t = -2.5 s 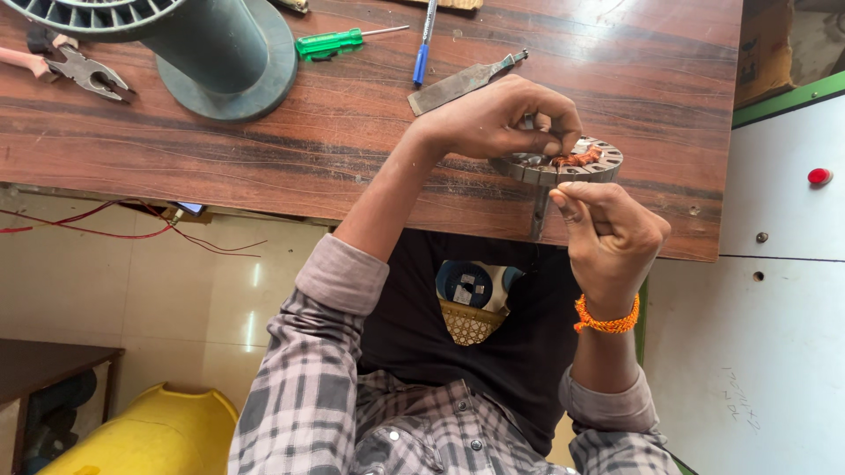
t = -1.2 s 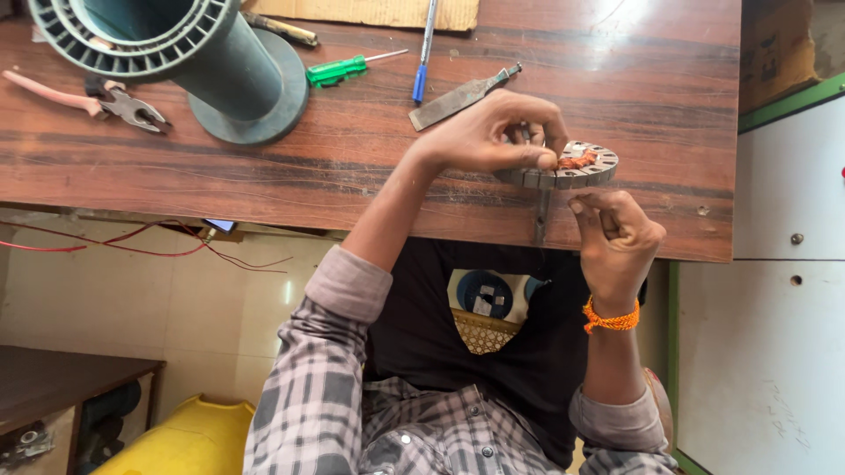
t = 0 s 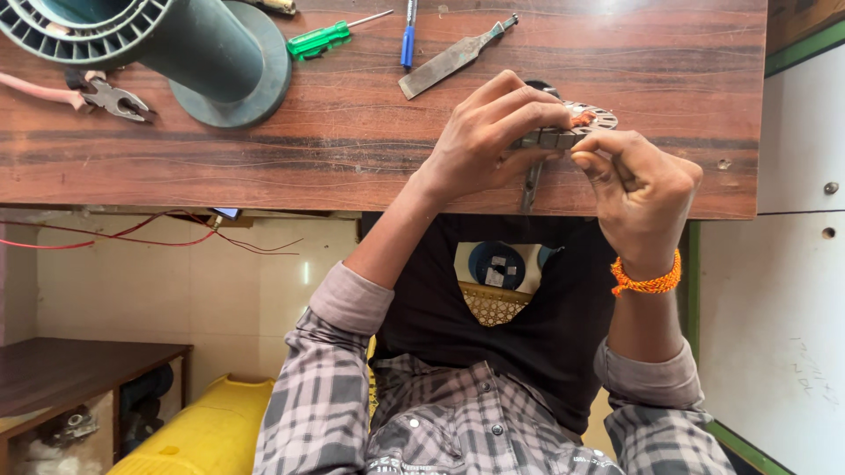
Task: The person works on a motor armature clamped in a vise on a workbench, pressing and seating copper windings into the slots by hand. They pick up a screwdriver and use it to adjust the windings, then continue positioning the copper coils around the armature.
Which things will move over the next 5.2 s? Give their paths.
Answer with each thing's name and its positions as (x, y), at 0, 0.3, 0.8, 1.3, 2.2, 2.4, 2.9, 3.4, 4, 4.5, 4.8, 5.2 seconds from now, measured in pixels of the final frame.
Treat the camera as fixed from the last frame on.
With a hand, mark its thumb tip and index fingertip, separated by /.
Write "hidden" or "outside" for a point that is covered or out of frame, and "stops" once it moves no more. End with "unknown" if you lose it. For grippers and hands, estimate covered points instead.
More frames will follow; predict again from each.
round slotted motor armature with copper windings: (561, 127) (558, 127) (566, 126) (568, 123) (549, 126) (556, 124) (560, 124) (568, 128) (565, 127) (581, 123) (555, 128) (563, 125)
thin copper wire: hidden hidden hidden hidden (563, 120) (558, 130) hidden hidden hidden hidden (580, 120) (557, 140)
left hand: (557, 158)/(570, 116) (561, 152)/(572, 112) (561, 151)/(575, 110) (570, 155)/(577, 111) (561, 118)/(568, 110) (563, 115)/(568, 108) (561, 113)/(569, 104) (565, 151)/(579, 112) (561, 145)/(575, 111) (589, 103)/(590, 88) (566, 116)/(569, 106) (570, 120)/(574, 108)
right hand: (574, 145)/(590, 148) (583, 122)/(593, 121) (598, 112)/(612, 117) (595, 59)/(601, 62) (572, 133)/(578, 122) (559, 145)/(569, 134) (567, 168)/(575, 176) (598, 155)/(604, 150) (600, 116)/(614, 118) (604, 63)/(617, 60) (599, 117)/(606, 114) (557, 148)/(572, 148)

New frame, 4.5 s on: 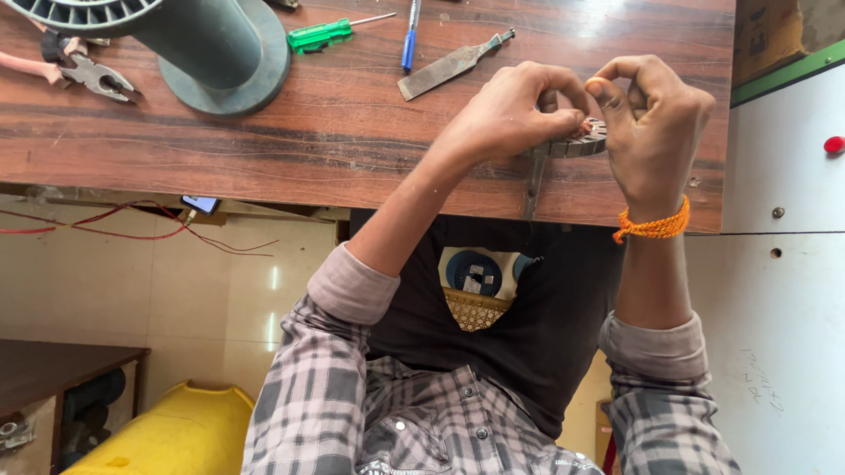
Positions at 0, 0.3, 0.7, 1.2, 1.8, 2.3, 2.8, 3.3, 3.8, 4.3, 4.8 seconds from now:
round slotted motor armature with copper windings: (568, 137) (545, 139) (552, 137) (553, 136) (560, 139) (556, 141) (557, 141) (558, 139) (571, 138) (560, 137) (559, 136)
thin copper wire: hidden (568, 132) (547, 150) hidden hidden hidden hidden hidden hidden hidden (555, 148)
left hand: (576, 118)/(576, 105) (556, 128)/(558, 120) (561, 132)/(563, 122) (562, 131)/(560, 120) (558, 160)/(569, 127) (556, 160)/(562, 129) (554, 161)/(567, 124) (550, 159)/(563, 124) (575, 114)/(577, 111) (555, 125)/(562, 122) (551, 127)/(559, 124)
right hand: (592, 81)/(604, 80) (586, 131)/(593, 128) (547, 157)/(562, 157) (582, 163)/(589, 175) (590, 172)/(599, 167) (579, 157)/(593, 156) (584, 111)/(596, 114) (608, 107)/(612, 113) (601, 81)/(611, 79) (607, 124)/(621, 128) (549, 170)/(557, 166)

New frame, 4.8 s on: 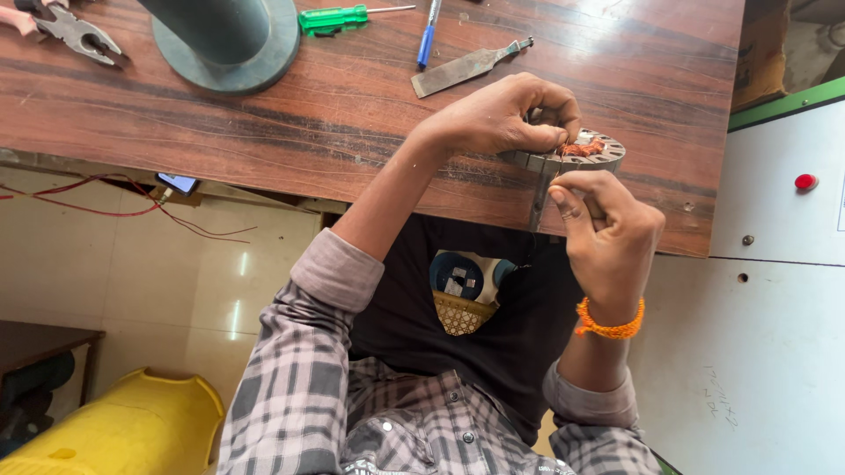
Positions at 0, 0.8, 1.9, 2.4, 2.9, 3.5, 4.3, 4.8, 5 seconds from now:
round slotted motor armature with copper windings: (565, 152) (560, 152) (562, 156) (588, 159) (581, 147) (564, 152) (578, 157) (580, 157) (562, 158)
left hand: (558, 142)/(566, 139) (563, 144)/(568, 138) (560, 179)/(580, 143) (602, 175)/(616, 128) (629, 119)/(629, 103) (562, 149)/(567, 137) (574, 182)/(594, 137) (578, 178)/(597, 132) (556, 185)/(570, 134)
right hand: (555, 185)/(563, 182) (571, 183)/(573, 174) (605, 145)/(608, 145) unknown

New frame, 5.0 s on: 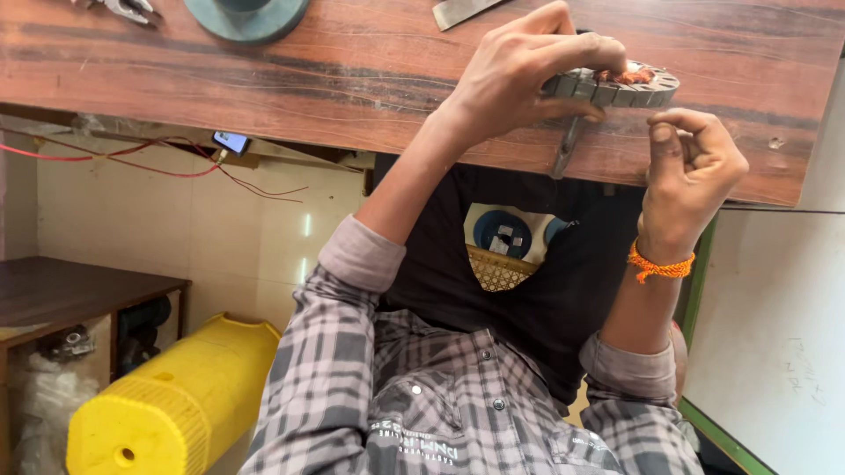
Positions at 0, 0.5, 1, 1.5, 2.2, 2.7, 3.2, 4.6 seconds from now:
left hand: (604, 120)/(622, 54) (603, 116)/(626, 65) (611, 116)/(629, 63) (614, 119)/(626, 64) (621, 75)/(628, 63) (615, 76)/(625, 57) (616, 115)/(640, 66) (638, 65)/(652, 49)
right hand: (659, 124)/(660, 128) (670, 143)/(674, 138) (677, 99)/(685, 103) outside/(664, 7) (649, 78)/(658, 71) (606, 132)/(610, 136) (663, 142)/(649, 149) (658, 43)/(661, 48)

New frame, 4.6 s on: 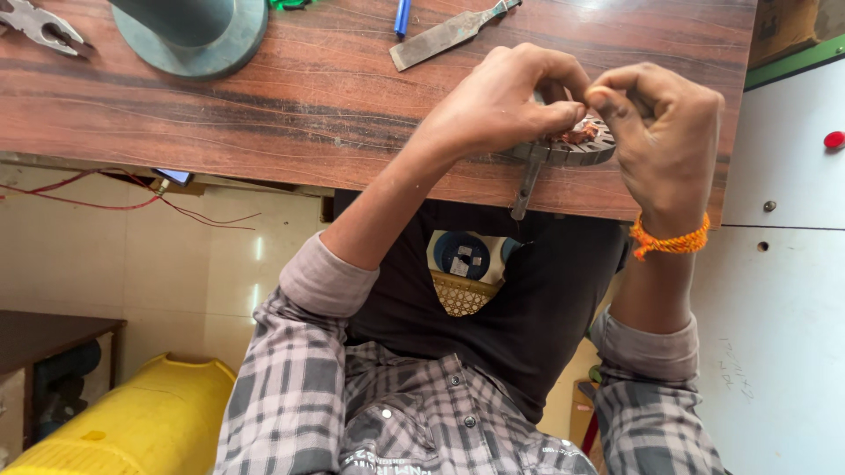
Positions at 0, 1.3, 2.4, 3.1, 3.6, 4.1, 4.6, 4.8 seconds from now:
round slotted motor armature with copper windings: (565, 140) (552, 140) (552, 83) (556, 90) (548, 95) (548, 74) (563, 45) (574, 50)
left hand: (578, 110)/(589, 95) (558, 132)/(573, 121) (540, 140)/(570, 61) (548, 149)/(566, 78) (540, 131)/(552, 88) (528, 94)/(559, 38) (550, 64)/(573, 18) (560, 67)/(577, 27)
right hand: (594, 91)/(597, 95) (569, 175)/(575, 178) (568, 141)/(569, 151) (553, 163)/(559, 168) (544, 161)/(548, 160) (556, 141)/(555, 147) (577, 142)/(561, 146) (585, 145)/(569, 155)

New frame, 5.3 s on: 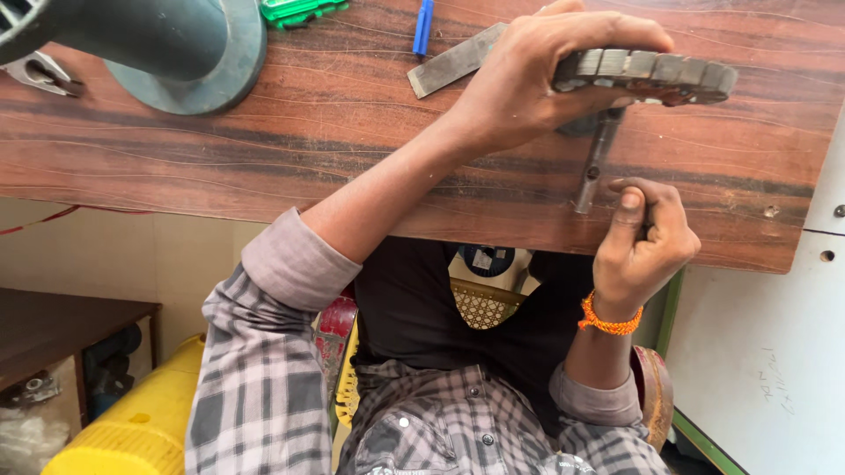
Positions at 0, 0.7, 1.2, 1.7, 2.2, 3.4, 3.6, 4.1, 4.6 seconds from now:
round slotted motor armature with copper windings: (643, 78) (605, 124) (610, 123) (616, 120) stops
green-handled screwdriver: (319, 5) (319, 5) (319, 5) (319, 5) outside (651, 256) outside (738, 268) (729, 240)
left hand: (631, 97)/(660, 39) (569, 150)/(616, 101) (562, 199)/(638, 97) (562, 81)/(563, 74) outside (581, 322)/(646, 244) (560, 235)/(651, 123) (563, 219)/(643, 128) (580, 196)/(634, 140)
right hand: (633, 182)/(620, 186) (602, 178)/(612, 176) (595, 185)/(600, 182) (589, 200)/(598, 206) (600, 186)/(600, 191) (764, 275)/(700, 255) outside (808, 311)/(824, 260) (751, 277)/(754, 221)

